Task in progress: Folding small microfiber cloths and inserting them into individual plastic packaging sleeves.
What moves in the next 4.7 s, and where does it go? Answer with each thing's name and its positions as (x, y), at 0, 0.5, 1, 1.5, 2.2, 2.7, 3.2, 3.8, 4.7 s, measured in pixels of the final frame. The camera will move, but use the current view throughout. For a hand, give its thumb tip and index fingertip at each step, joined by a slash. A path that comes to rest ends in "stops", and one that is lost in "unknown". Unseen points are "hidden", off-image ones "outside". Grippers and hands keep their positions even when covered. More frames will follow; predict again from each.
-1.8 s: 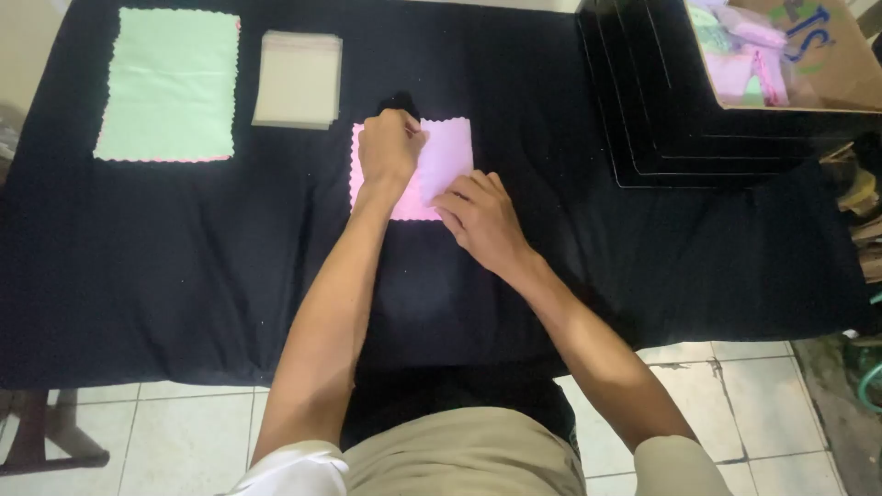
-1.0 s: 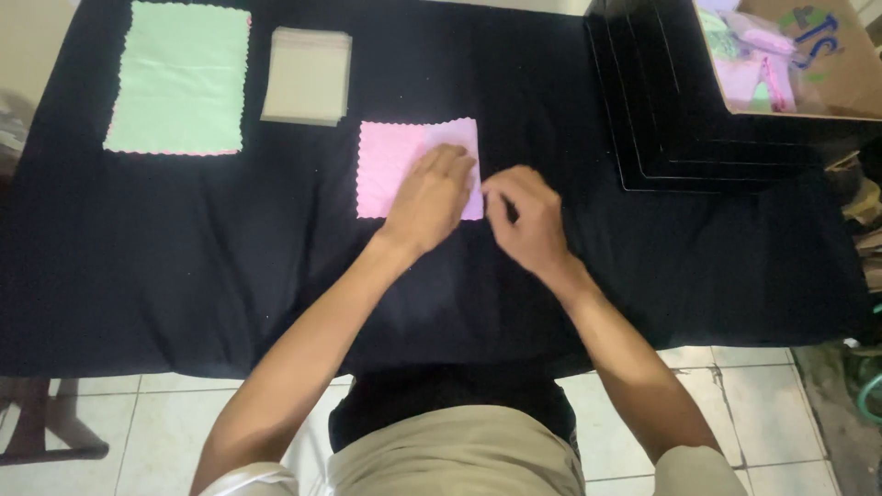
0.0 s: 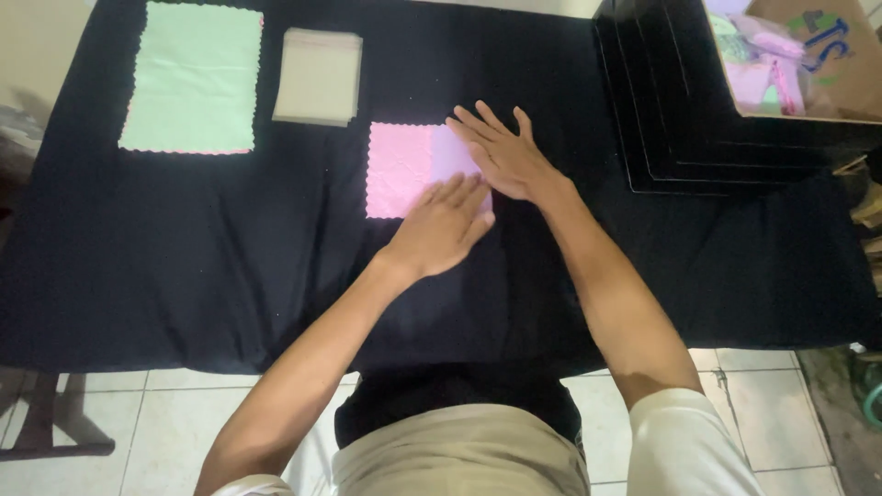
pink and lilac microfiber cloth: (429, 169) (431, 176) (432, 175) (432, 173) (451, 171) (463, 173) (462, 162) (464, 173) (460, 179)
left hand: (495, 219)/(488, 187) (499, 129)/(491, 154) (484, 118)/(488, 143) (383, 121)/(384, 121) (446, 108)/(448, 116) (470, 122)/(476, 122) (487, 211)/(476, 174) (505, 245)/(489, 198) (498, 109)/(487, 147)
right hand: (473, 146)/(451, 124) (466, 222)/(455, 188) (473, 262)/(461, 220) (412, 214)/(395, 192) (442, 178)/(435, 174) (481, 196)/(477, 192) (475, 163)/(464, 139) (459, 161)/(434, 144) (446, 195)/(429, 169)

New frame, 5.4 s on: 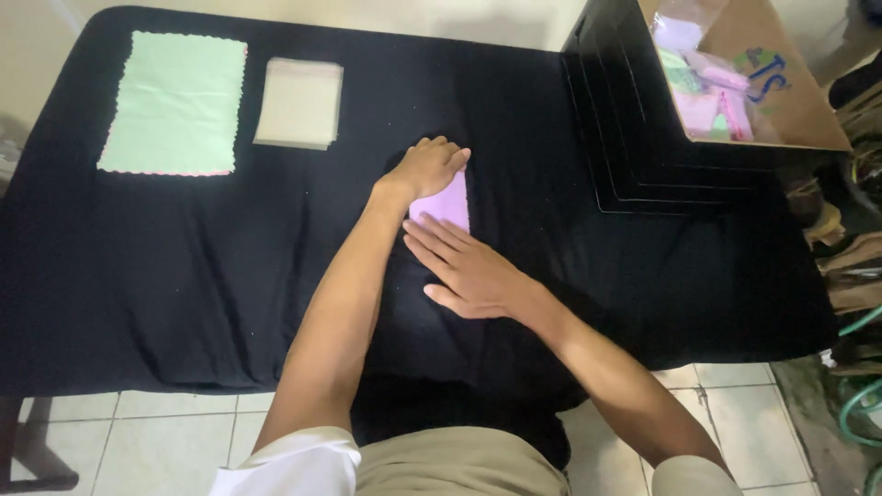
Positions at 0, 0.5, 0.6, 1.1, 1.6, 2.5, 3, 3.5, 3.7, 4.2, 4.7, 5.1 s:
left hand: (469, 150)/(460, 165) (436, 154)/(448, 146) (437, 159)/(448, 146) (435, 152)/(434, 149) (435, 151)/(430, 145) (453, 170)/(423, 144) (435, 183)/(422, 151) (425, 201)/(434, 191) (421, 206)/(434, 203) (438, 209)/(440, 182) (430, 222)/(430, 189) (485, 229)/(458, 190)
right hand: (426, 290)/(401, 240) (472, 217)/(463, 211) (467, 208)/(471, 205) (472, 205)/(473, 204) (441, 224)/(433, 191) (461, 172)/(469, 149) (459, 164)/(456, 151) (465, 200)/(461, 189) (471, 202)/(460, 197) (478, 204)/(452, 184) (462, 242)/(453, 199) (467, 242)/(453, 200)

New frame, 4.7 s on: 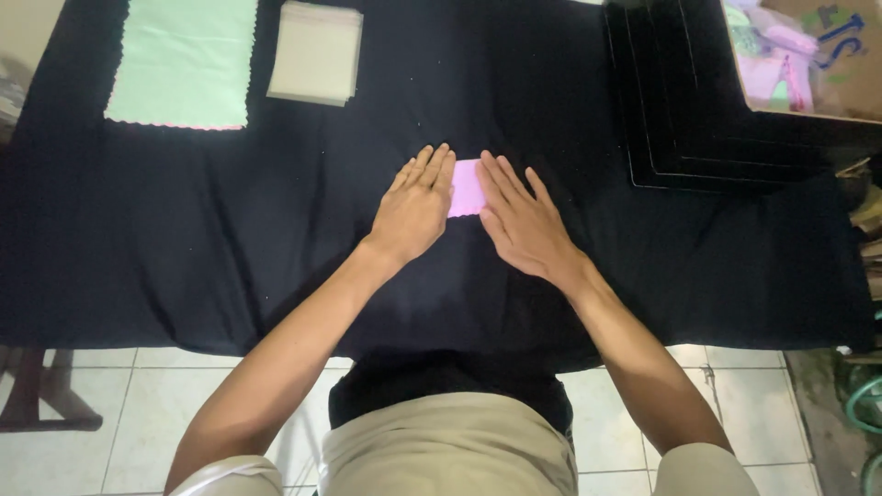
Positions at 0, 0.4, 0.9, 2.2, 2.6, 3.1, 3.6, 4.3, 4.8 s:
pink and lilac microfiber cloth: (466, 187) (464, 187) (468, 187) (444, 182) stops
clear plastic sleeve: hidden hidden hidden (307, 53) (315, 50) (420, 62) (440, 87) (434, 151) (382, 100)
left hand: (450, 191)/(452, 155) (509, 202)/(482, 158) (477, 209)/(462, 167) (469, 180)/(458, 122) (463, 172)/(446, 121) (381, 96)/(327, 57) (407, 114)/(400, 113) (431, 162)/(437, 150) (394, 101)/(384, 111)
right hand: (484, 214)/(476, 168) (488, 214)/(476, 168) (490, 216)/(480, 167) (306, 98)/(303, 72) (330, 94)/(328, 68) (459, 57)/(453, 50) (485, 89)/(480, 86) (467, 127)/(461, 129) (413, 155)/(431, 68)

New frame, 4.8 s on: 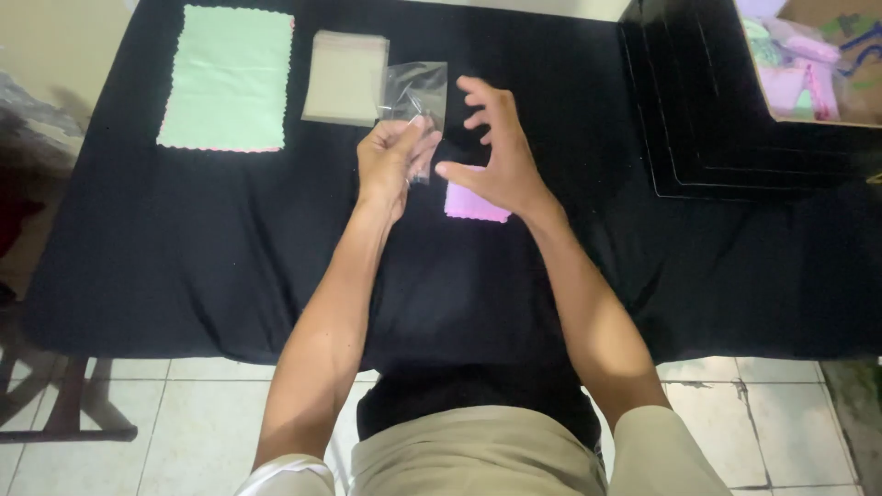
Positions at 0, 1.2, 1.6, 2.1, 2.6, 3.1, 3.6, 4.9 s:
pink and lilac microfiber cloth: (477, 194) (477, 194) (477, 194) (477, 194) (477, 194) (477, 194) (480, 194) (445, 180)
clear plastic sleeve: (412, 118) (410, 144) (386, 140) (385, 139) (385, 138) (382, 136) (362, 137) (380, 138)
left hand: (424, 120)/(414, 129) (385, 109)/(390, 103) (359, 105)/(371, 99) (348, 96)/(366, 81) (356, 98)/(368, 73) (340, 93)/(361, 70) (301, 93)/(331, 67) (358, 118)/(370, 56)
right hand: (443, 170)/(461, 88) (449, 136)/(447, 148) (420, 164)/(423, 166) (424, 164)/(398, 142) (435, 175)/(403, 135) (443, 183)/(400, 144) (488, 186)/(489, 162) (449, 169)/(447, 147)

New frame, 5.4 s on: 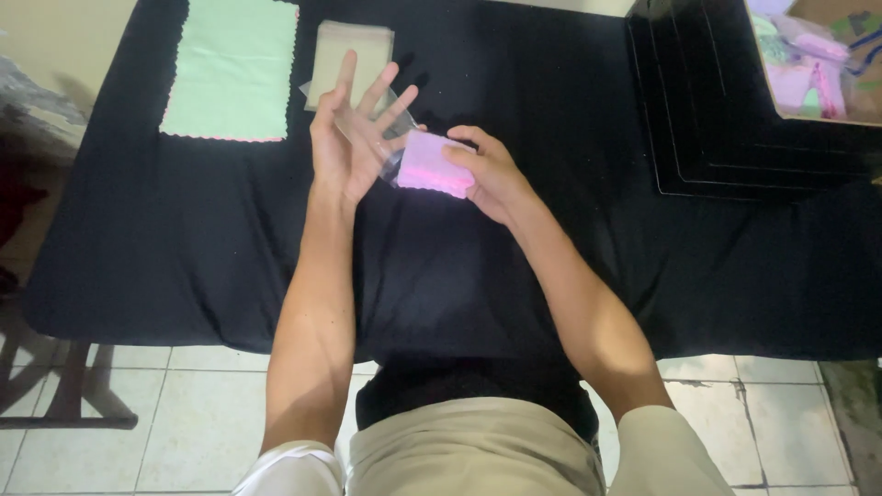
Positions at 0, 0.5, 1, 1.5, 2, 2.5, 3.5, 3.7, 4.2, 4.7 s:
pink and lilac microfiber cloth: (437, 164) (427, 157) (430, 148) (409, 135) (398, 131) (403, 117) (377, 86) (399, 79) (459, 100) (448, 130)
clear plastic sleeve: (369, 127) (372, 124) (401, 128) (391, 127) (376, 120) (408, 128) (398, 89) (421, 75) (474, 78) (452, 103)
left hand: (344, 88)/(356, 49) (337, 87)/(353, 59) (377, 95)/(376, 62) (371, 95)/(364, 76) (323, 87)/(353, 55) (365, 94)/(390, 58) (360, 88)/(373, 83) (384, 93)/(380, 81) (449, 129)/(443, 121) (421, 105)/(425, 94)
right hand: (442, 152)/(443, 137) (436, 155)/(446, 133) (436, 144)/(460, 131) (449, 140)/(444, 121) (435, 174)/(411, 140) (442, 178)/(404, 127) (431, 171)/(410, 119) (447, 140)/(442, 93) (493, 106)/(506, 79) (481, 114)/(481, 121)

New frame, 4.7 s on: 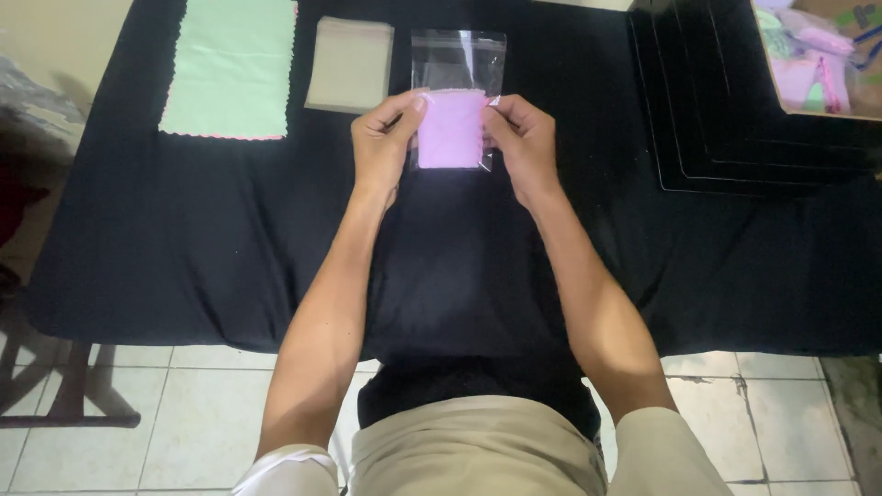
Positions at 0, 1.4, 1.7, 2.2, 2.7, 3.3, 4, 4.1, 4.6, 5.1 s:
pink and lilac microfiber cloth: (451, 130) (466, 146) (472, 84) (471, 108) (450, 148) (454, 142) (439, 131) (443, 129) (775, 4) (840, 22)
clear plastic sleeve: (455, 102) (469, 146) (475, 84) (471, 104) (451, 142) (456, 140) (438, 127) (443, 125) (775, 4) (840, 22)
left hand: (423, 104)/(427, 93) (430, 134)/(442, 116) (435, 113)/(437, 98) (425, 106)/(417, 71) (475, 140)/(458, 134) (466, 123)/(461, 132) (441, 115)/(439, 109) (432, 108)/(440, 105) (452, 142)/(454, 133) (449, 151)/(453, 141)
right hand: (483, 114)/(484, 121) (501, 133)/(486, 108) (500, 109)/(492, 120) (506, 103)/(501, 102) (480, 123)/(470, 126) (464, 133)/(462, 129) (468, 137)/(451, 133) (473, 130)/(457, 128) outside (841, 34)/(847, 22)

